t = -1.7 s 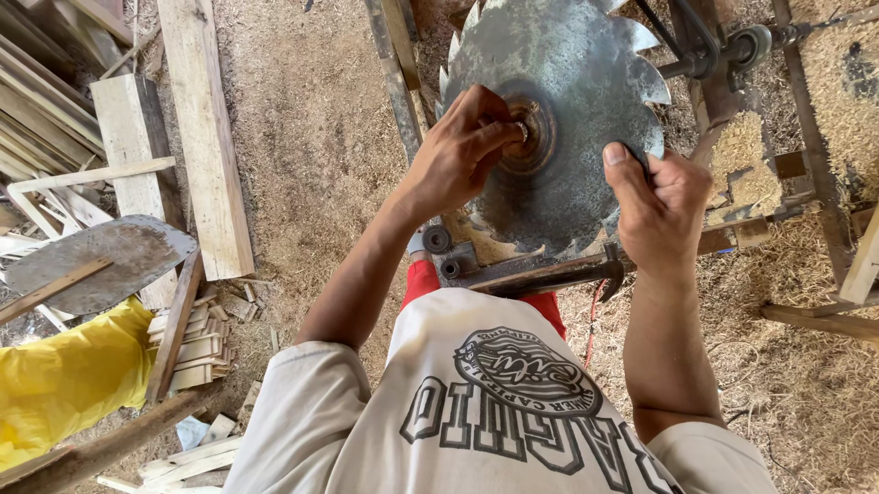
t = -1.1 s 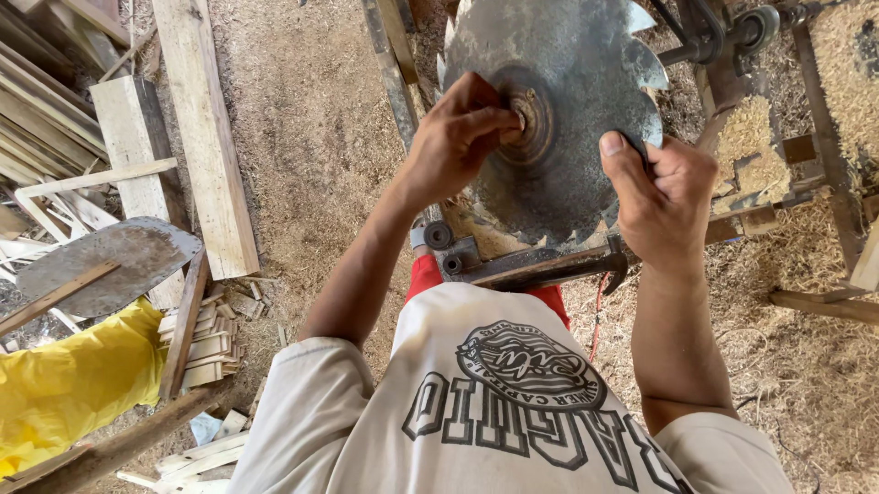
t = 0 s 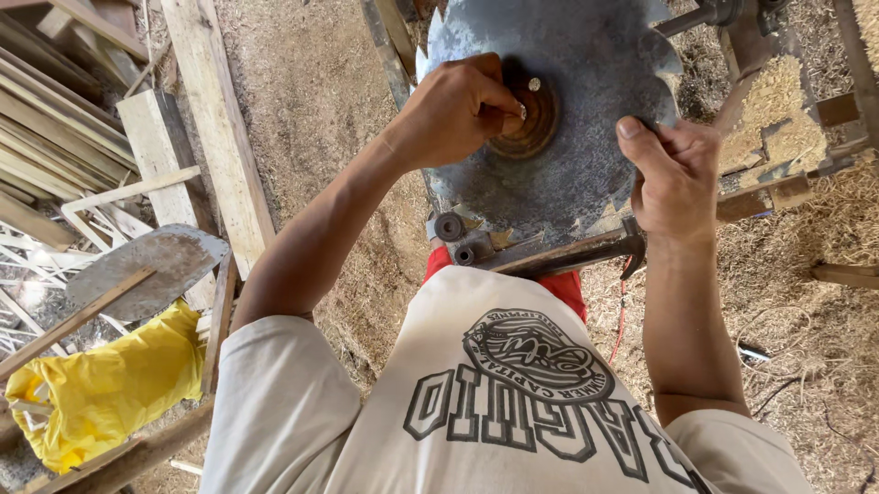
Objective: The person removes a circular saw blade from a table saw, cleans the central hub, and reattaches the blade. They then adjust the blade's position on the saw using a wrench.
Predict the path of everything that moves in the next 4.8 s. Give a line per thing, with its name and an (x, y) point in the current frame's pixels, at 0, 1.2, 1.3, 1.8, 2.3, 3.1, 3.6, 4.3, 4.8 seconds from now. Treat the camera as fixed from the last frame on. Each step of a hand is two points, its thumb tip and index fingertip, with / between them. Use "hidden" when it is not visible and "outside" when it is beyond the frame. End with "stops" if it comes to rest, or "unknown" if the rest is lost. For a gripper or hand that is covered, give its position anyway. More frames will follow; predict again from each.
circular saw blade: (543, 110) (544, 119) (544, 118) (542, 124) (546, 125) (544, 149) (558, 141) (552, 144) (564, 133)
small metal bushing ring: (522, 113) (525, 122) (525, 122) (521, 129) (527, 128) (515, 155) (530, 145) (524, 153) (529, 135)
left hand: (515, 124)/(520, 114) (521, 139)/(518, 129) (520, 140)/(519, 128) (512, 145)/(517, 131) (515, 143)/(526, 140) (506, 172)/(517, 167) (526, 164)/(530, 149) (518, 163)/(507, 147) (531, 163)/(526, 156)
right hand: (628, 129)/(648, 176) (637, 128)/(652, 169) (635, 128)/(650, 168) (629, 134)/(654, 181) (644, 132)/(662, 181) (641, 152)/(663, 213) (650, 182)/(647, 236) (627, 199)/(628, 247) (671, 163)/(667, 223)

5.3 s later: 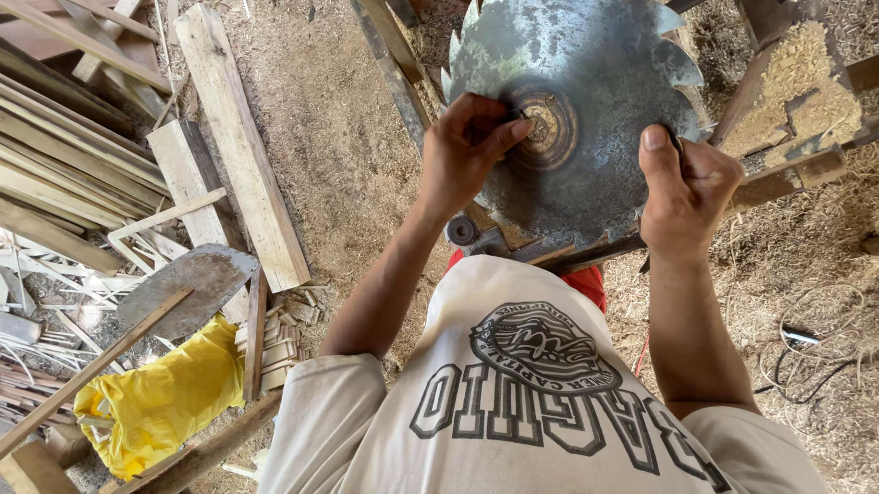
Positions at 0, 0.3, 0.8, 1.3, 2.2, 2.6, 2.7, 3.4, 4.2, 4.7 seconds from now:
circular saw blade: (560, 118) (561, 118) (562, 118) (564, 120) (561, 121) (559, 123) (558, 124) (558, 130) (697, 194) (759, 217)
small metal bushing ring: (523, 118) (535, 127) (536, 128) (537, 128) (536, 128) (534, 131) (535, 131) (533, 135) (683, 178) (756, 199)
left hand: (518, 126)/(500, 114) (526, 139)/(511, 137) (525, 148)/(524, 139) (532, 152)/(530, 137) (534, 149)/(532, 132) (529, 148)/(528, 136) (529, 148)/(528, 139) (537, 150)/(534, 137) (525, 201)/(525, 210) (750, 204)/(754, 187)
right hand: (660, 135)/(662, 191) (663, 130)/(666, 193) (665, 132)/(665, 193) (670, 135)/(672, 198) (661, 145)/(658, 202) (660, 143)/(658, 204) (660, 143)/(658, 204) (657, 151)/(656, 211) (779, 228)/(755, 219) (816, 241)/(799, 252)

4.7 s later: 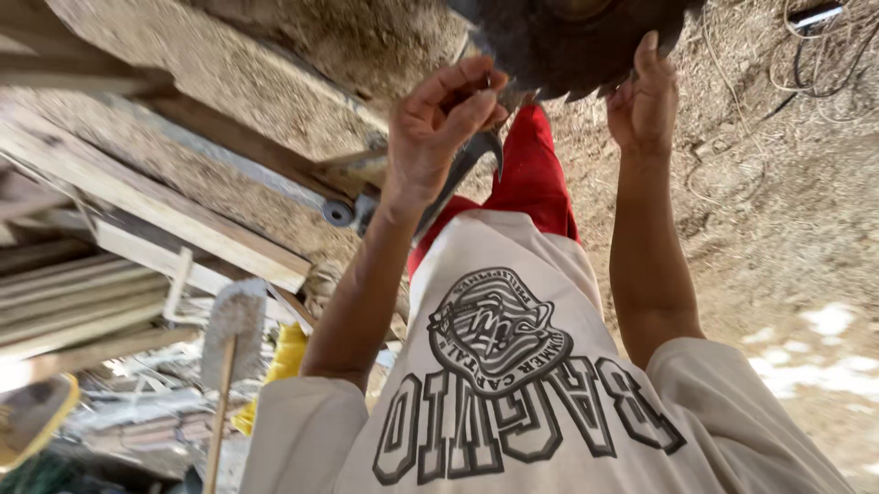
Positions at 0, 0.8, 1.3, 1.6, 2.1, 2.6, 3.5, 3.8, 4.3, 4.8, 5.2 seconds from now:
circular saw blade: (577, 25) outside stops
small metal bushing ring: (489, 82) (458, 169) (452, 404) (452, 444) (446, 453) (458, 457) (480, 458) (481, 463) (484, 482) (522, 448) (618, 360)
left hand: (482, 100)/(482, 62) (452, 191)/(432, 174) (454, 403)/(445, 403) (458, 449)/(444, 451) (446, 463)/(432, 473) (455, 462)/(440, 477) (475, 470)/(463, 476) (474, 476)/(465, 481) (475, 487)/outside (510, 459)/(506, 446) (596, 377)/(592, 376)
right hand: (659, 16)/(642, 48) (480, 167)/(476, 149) (461, 407)/(457, 405) (460, 438)/(459, 443) (454, 437)/(455, 441) (469, 449)/(465, 442) (495, 445)/(496, 446) (495, 448)/(498, 451) (493, 478)/(494, 467) (537, 445)/(534, 437) (643, 348)/(638, 343)

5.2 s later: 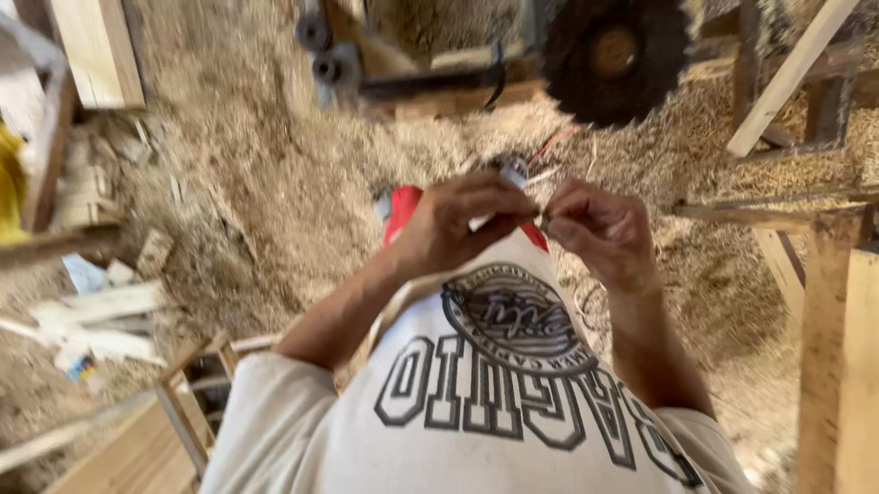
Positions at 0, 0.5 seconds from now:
small metal bushing ring: (541, 220) (650, 171)
left hand: (518, 221)/(529, 204) (627, 177)/(641, 154)
right hand: (557, 228)/(551, 228) (663, 169)/(650, 173)

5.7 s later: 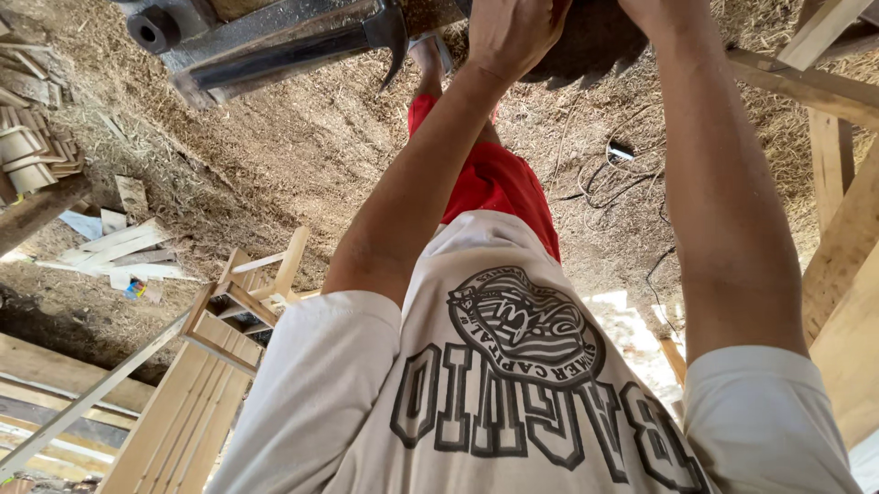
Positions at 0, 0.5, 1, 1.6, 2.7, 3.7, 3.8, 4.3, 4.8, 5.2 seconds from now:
circular saw blade: (584, 30) (584, 30) outside (630, 12) outside outside outside outside outside outside

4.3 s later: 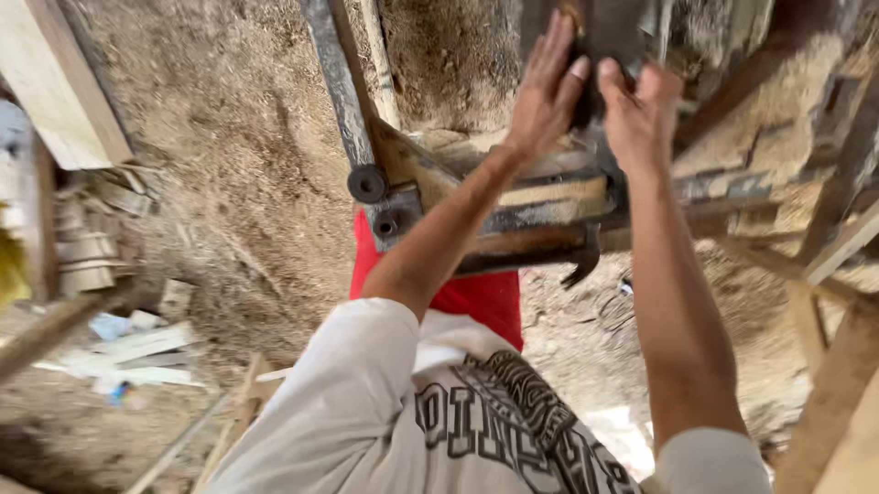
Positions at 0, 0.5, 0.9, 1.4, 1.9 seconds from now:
circular saw blade: (580, 30) outside outside outside outside
left hand: (590, 44)/outside (630, 12)/outside (632, 8)/outside outside outside
right hand: (600, 46)/(596, 66) (647, 13)/(640, 13) (640, 2)/(631, 1) outside outside

